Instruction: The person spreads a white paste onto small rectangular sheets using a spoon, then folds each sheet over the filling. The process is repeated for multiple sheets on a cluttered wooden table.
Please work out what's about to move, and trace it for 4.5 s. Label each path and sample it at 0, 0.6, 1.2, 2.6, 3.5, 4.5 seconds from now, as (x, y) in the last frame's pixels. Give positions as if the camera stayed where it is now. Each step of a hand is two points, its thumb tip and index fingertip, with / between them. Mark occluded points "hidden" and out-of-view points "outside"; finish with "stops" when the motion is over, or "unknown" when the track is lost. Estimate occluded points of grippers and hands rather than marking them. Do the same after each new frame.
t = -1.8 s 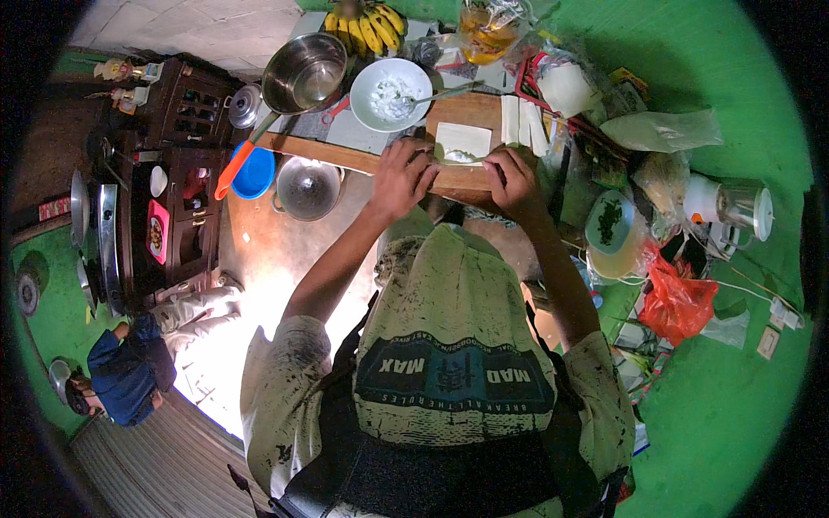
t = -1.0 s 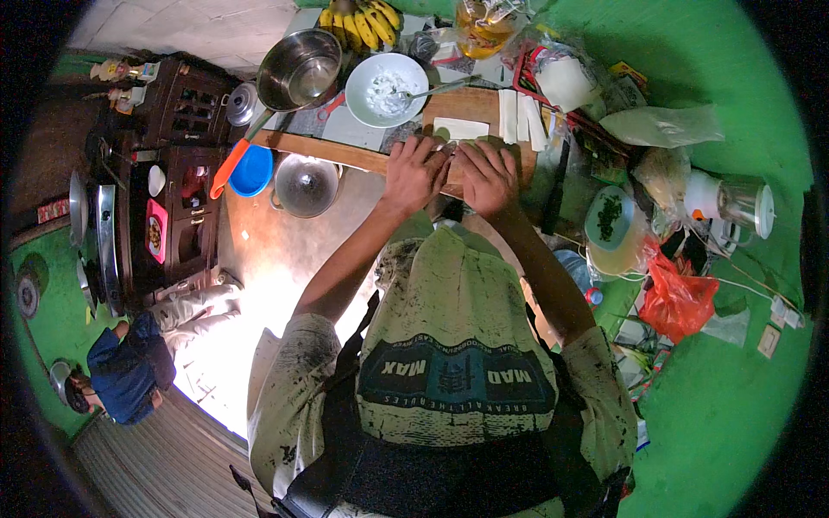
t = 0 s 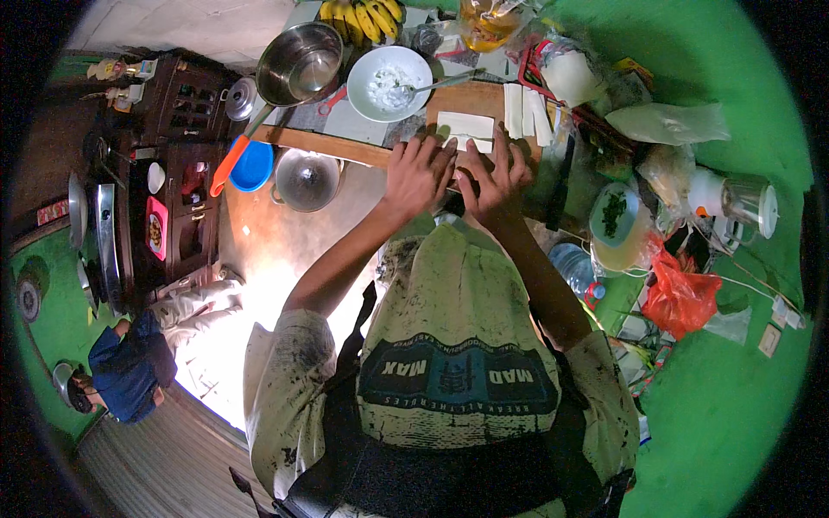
left hand: (450, 167)/(453, 142) (455, 167)/(457, 141) (457, 163)/(459, 140) (445, 133)/(450, 111) (447, 155)/(455, 136) (460, 162)/(457, 122)
right hand: (460, 174)/(468, 141) (467, 167)/(476, 139) (465, 167)/(470, 137) (477, 126)/(474, 112) (477, 157)/(471, 135) (457, 163)/(470, 123)

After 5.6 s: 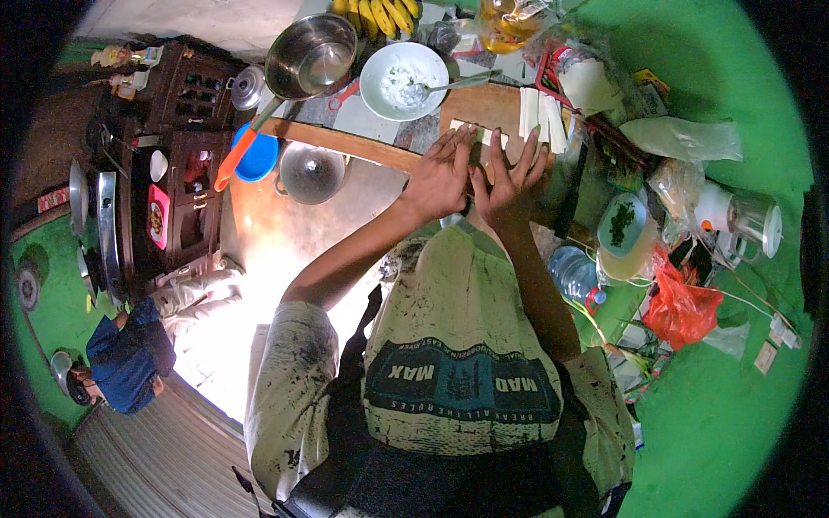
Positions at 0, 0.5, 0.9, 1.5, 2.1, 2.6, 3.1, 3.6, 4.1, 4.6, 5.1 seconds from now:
white rectangular wrapper sheet: (479, 133) (479, 131) (480, 134) (468, 131) (491, 132) (502, 135) (507, 119) (511, 112) stops
left hand: (466, 173)/(467, 130) (472, 173)/(472, 135) (468, 169)/(466, 133) (454, 142)/(459, 112) (480, 126)/(480, 110) (501, 127)/(500, 99) (487, 139)/(482, 121) (493, 115)/(490, 102) (401, 114)/(398, 105) (488, 122)/(486, 114) (476, 165)/(470, 162)
right hand: (476, 168)/(496, 133) (477, 168)/(494, 132) (467, 166)/(483, 134) (480, 160)/(481, 133) (507, 149)/(515, 128) (496, 158)/(509, 136) (507, 143)/(522, 124) (503, 159)/(512, 146) (487, 138)/(498, 130) (554, 114)/(569, 113) (586, 96)/(591, 94)

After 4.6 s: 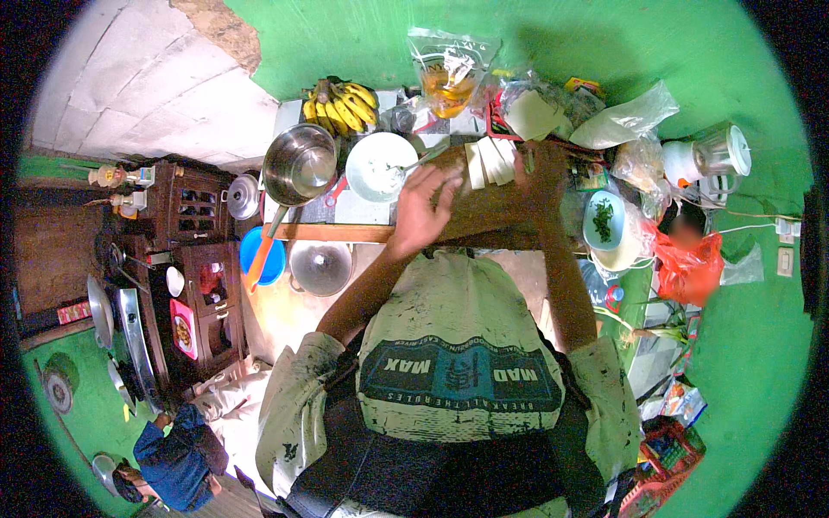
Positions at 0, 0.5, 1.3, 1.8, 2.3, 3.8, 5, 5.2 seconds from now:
metal spoon: (418, 161) (418, 161) (420, 163) (413, 158) (418, 174) (493, 141) (498, 194) (510, 193)
left hand: (456, 183)/(454, 177) (460, 220)/(454, 220) (432, 222)/(413, 217) (371, 196)/(365, 185) (374, 203)/(370, 185) (449, 219)/(425, 195) (431, 215)/(425, 214) (431, 215)/(425, 214)
right hand: (510, 153)/(522, 146) (531, 125)/(535, 122) (425, 164)/(433, 146) (420, 163)/(416, 159) (420, 169)/(415, 173) (542, 143)/(517, 135) (522, 182)/(505, 185) (522, 185)/(506, 191)

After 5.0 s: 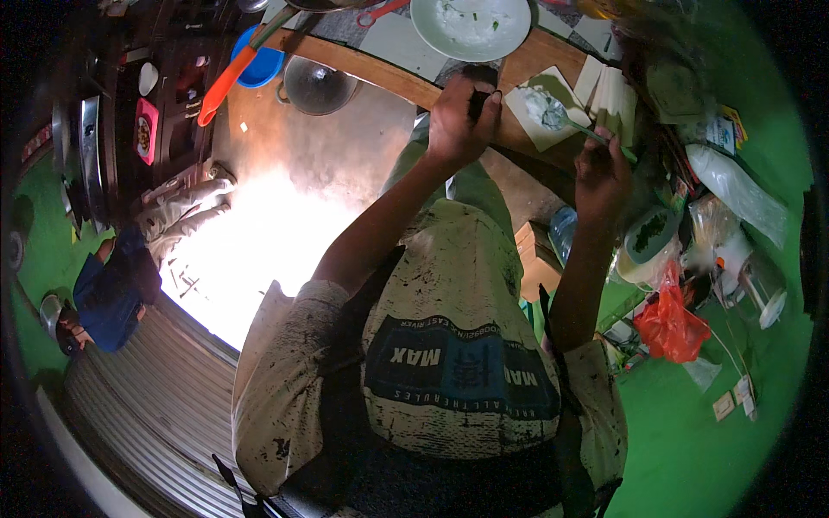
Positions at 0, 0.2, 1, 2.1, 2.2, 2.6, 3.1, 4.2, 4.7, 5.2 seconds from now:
white rectangular wrapper sheet: (547, 107) (547, 107) (541, 103) (542, 105) (542, 105) (539, 104) (537, 104) (526, 104) stops
metal spoon: (583, 129) (595, 139) (583, 151) (585, 178) (585, 180) (587, 186) (592, 182) (599, 120) (605, 157) (593, 156)
left hand: (495, 100)/(487, 93) (496, 100)/(488, 94) (516, 152)/(495, 83) (508, 148)/(502, 100) (508, 148)/(504, 100) (504, 147)/(503, 100) (506, 136)/(501, 99) (506, 116)/(500, 91) (500, 109)/(496, 101) (495, 100)/(489, 105)
right hand: (619, 143)/(596, 128) (616, 144)/(593, 133) (610, 157)/(589, 149) (611, 190)/(593, 183) (615, 192)/(595, 184) (615, 194)/(593, 188) (616, 192)/(602, 184) (614, 138)/(602, 131) (639, 173)/(619, 161) (626, 173)/(605, 162)

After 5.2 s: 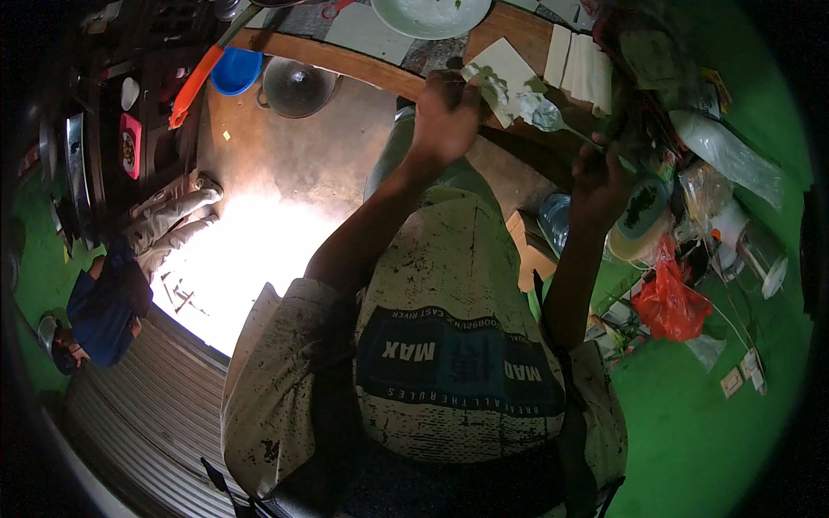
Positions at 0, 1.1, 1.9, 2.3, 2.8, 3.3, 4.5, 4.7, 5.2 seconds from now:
white rectangular wrapper sheet: (503, 80) (503, 80) (503, 80) (503, 80) (503, 80) (503, 80) (544, 114) (551, 110) (561, 96)
metal spoon: (578, 133) (575, 144) (562, 64) (484, 19) stops
left hand: (474, 83)/(469, 89) (485, 102)/(493, 118) (492, 108)/(509, 119) (504, 119)/(518, 125) (506, 122)/(521, 128) (502, 122)/(513, 133) (507, 131)/(514, 137) (507, 130)/(510, 135) (485, 111)/(476, 99)
right hand: (613, 147)/(591, 137) (604, 145)/(585, 145) (577, 91)/(583, 73) (554, 108)/(568, 83) (536, 140)/(547, 130) (523, 140)/(545, 122) (526, 147)/(537, 137) (529, 139)/(539, 133) (531, 130)/(557, 117)

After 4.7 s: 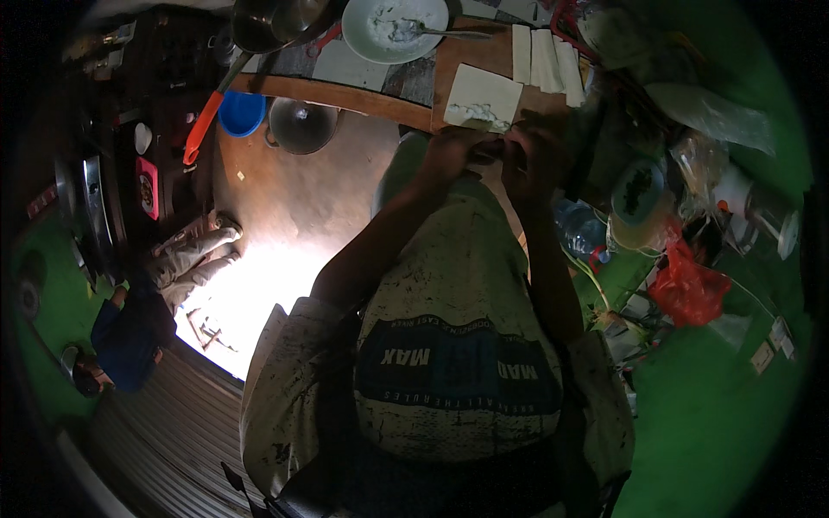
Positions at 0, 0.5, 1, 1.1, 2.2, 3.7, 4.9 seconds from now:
left hand: (484, 135)/(490, 140) (461, 121)/(450, 110) (462, 108)/(452, 93) (464, 116)/(461, 100) (460, 127)/(472, 109) (449, 125)/(472, 94) (455, 103)/(464, 89)
right hand: (508, 140)/(515, 132) (511, 132)/(532, 114) (484, 150)/(492, 122) (483, 150)/(492, 121) (499, 129)/(506, 107) (504, 135)/(498, 112) (501, 126)/(502, 104)

